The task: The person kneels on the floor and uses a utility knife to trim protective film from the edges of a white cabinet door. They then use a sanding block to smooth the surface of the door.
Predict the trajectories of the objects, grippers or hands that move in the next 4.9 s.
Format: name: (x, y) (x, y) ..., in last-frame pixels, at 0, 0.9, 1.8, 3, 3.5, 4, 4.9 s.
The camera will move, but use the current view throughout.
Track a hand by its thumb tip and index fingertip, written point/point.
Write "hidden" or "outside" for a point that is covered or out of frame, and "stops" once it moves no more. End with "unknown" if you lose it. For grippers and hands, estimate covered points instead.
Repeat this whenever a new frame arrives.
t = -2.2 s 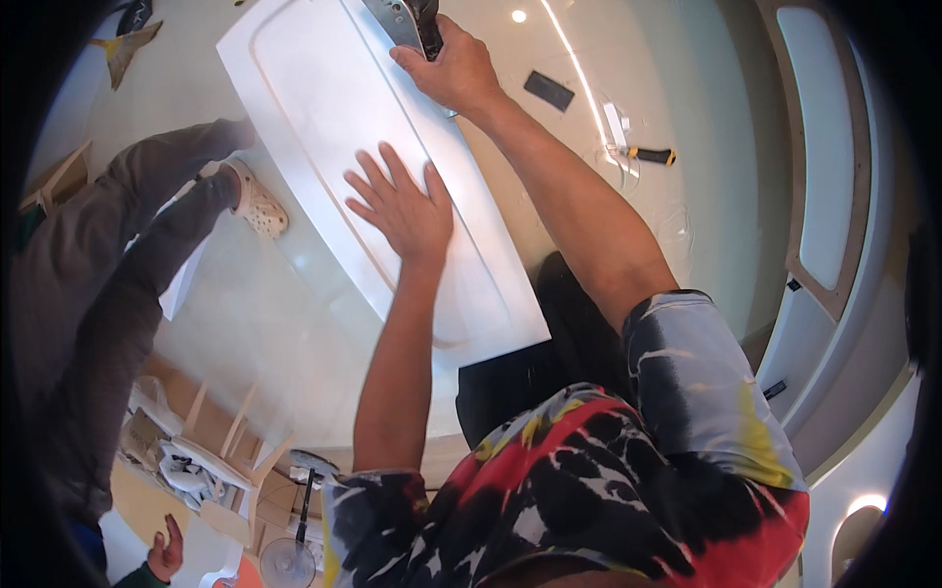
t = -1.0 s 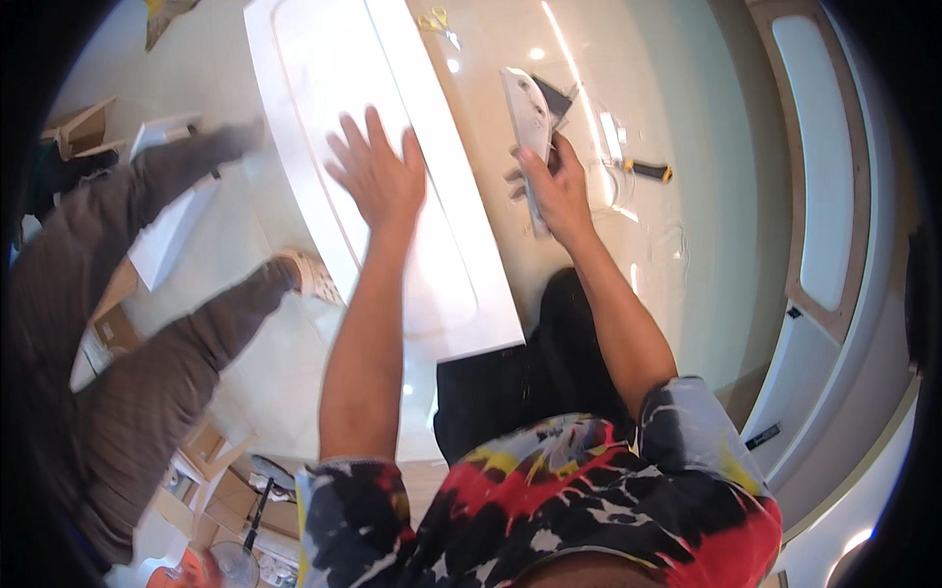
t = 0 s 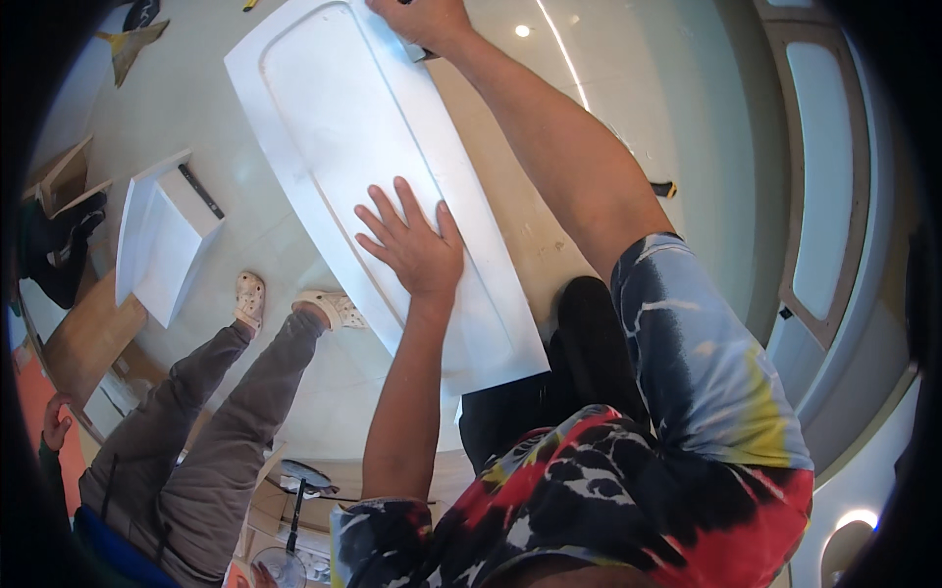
metal hand plane: (414, 41) (511, 247) (539, 334) (567, 344) (535, 345) (631, 300) (658, 257)
left hand: (440, 210)/(398, 181) (427, 185)/(383, 160) (420, 179)/(377, 155) (407, 175)/(363, 154) (408, 179)/(363, 159) (387, 194)/(348, 174) (517, 360)/(500, 335)
right hand: outside (483, 259)/(505, 222) (540, 371)/(554, 338) (561, 375)/(575, 338) (531, 373)/(545, 335) (629, 313)/(631, 301) (654, 252)/(658, 246)

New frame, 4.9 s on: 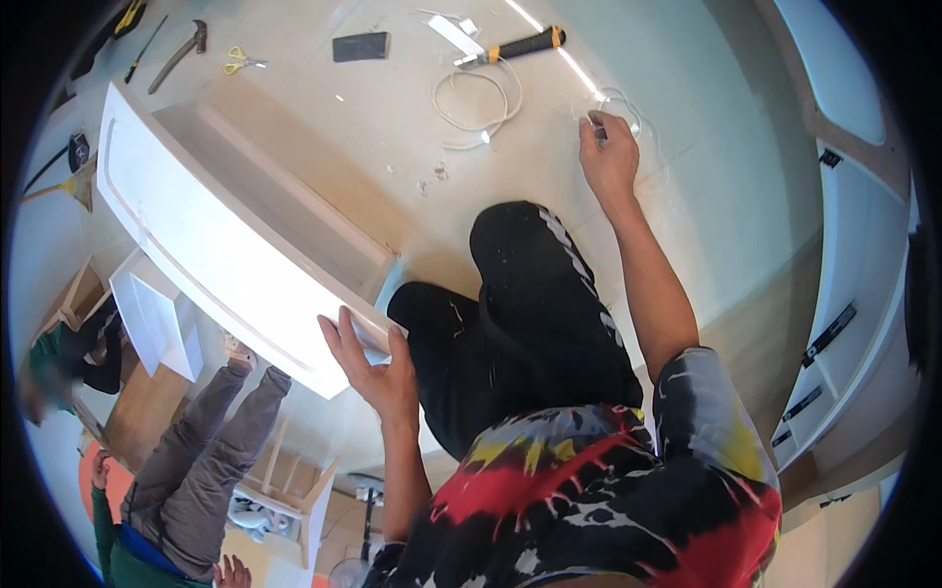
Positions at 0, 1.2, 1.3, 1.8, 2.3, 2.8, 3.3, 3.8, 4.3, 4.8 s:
metal hand plane: (599, 132) (620, 155) stops
dark sanding block: (361, 47) (184, 202) (136, 128) (147, 126) (132, 100) (191, 166) (315, 301) (324, 272) (303, 239) (227, 154)
left hand: (390, 334)/(340, 310) (246, 205)/(205, 210) (248, 204)/(205, 207) (255, 208)/(209, 210) (252, 205)/(207, 207) (253, 207)/(208, 210) (237, 203)/(195, 209) (228, 195)/(190, 205) stops
right hand: (580, 125)/(586, 115) (236, 191)/(234, 131) (170, 115)/(183, 70) (177, 122)/(190, 74) (147, 98)/(163, 58) (220, 164)/(223, 109) (341, 298)/(338, 230) (341, 279)/(348, 215) (316, 253)/(324, 187) (246, 193)/(259, 131)

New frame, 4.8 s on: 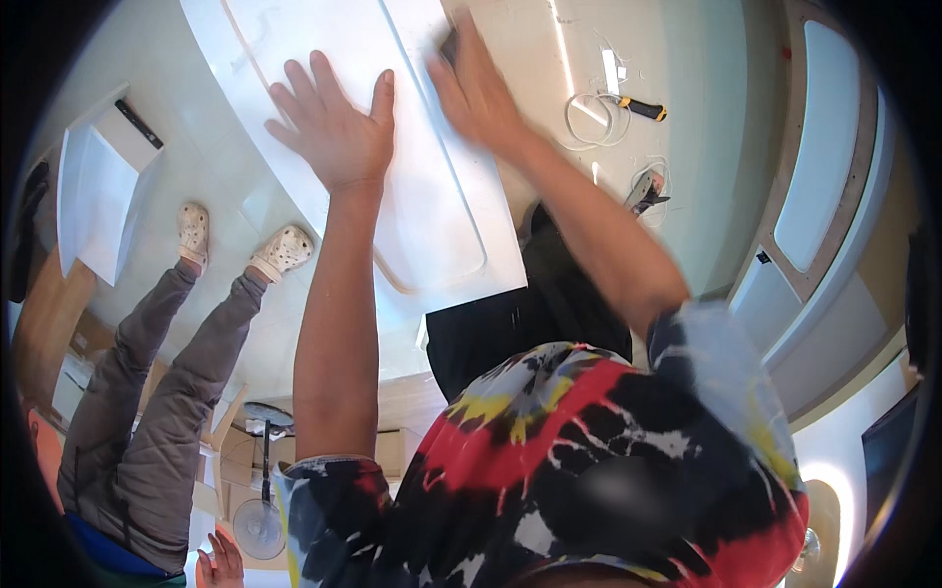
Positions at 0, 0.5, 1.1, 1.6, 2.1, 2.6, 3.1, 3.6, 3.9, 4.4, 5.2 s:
dark sanding block: (449, 47) outside (475, 104) outside (549, 210) (557, 168) stops
left hand: (387, 78)/(311, 56) (403, 99)/(330, 73) (406, 106)/(335, 77) (386, 97)/(312, 76) (351, 79)/(286, 62) (385, 127)/(327, 109) (390, 127)/(333, 108) (384, 128)/(330, 110) (384, 129)/(326, 111) (387, 127)/(330, 109) (393, 124)/(336, 103)
right hand: (438, 96)/(473, 46) (401, 13)/outside (439, 91)/(468, 27) (385, 2)/outside (551, 233)/(565, 202) (512, 277)/(507, 265) (514, 265)/(512, 257) (529, 214)/(530, 212) (554, 215)/(544, 203) (510, 260)/(509, 260) (776, 82)/(785, 78)

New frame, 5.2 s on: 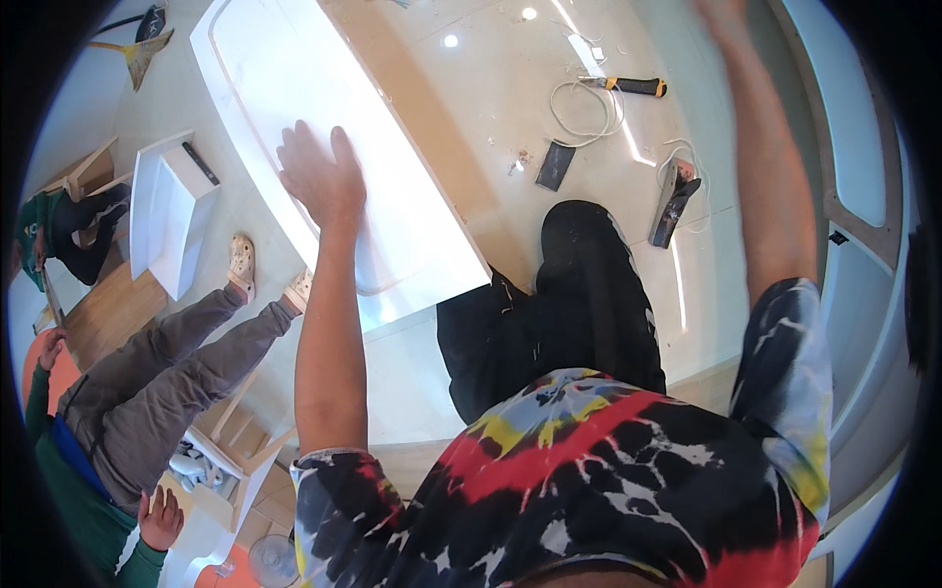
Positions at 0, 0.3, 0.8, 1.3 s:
thin strip of protective film: hidden hidden (388, 105) (429, 28)
right hand: outside (591, 52)/(581, 35) (393, 114)/(390, 103) outside

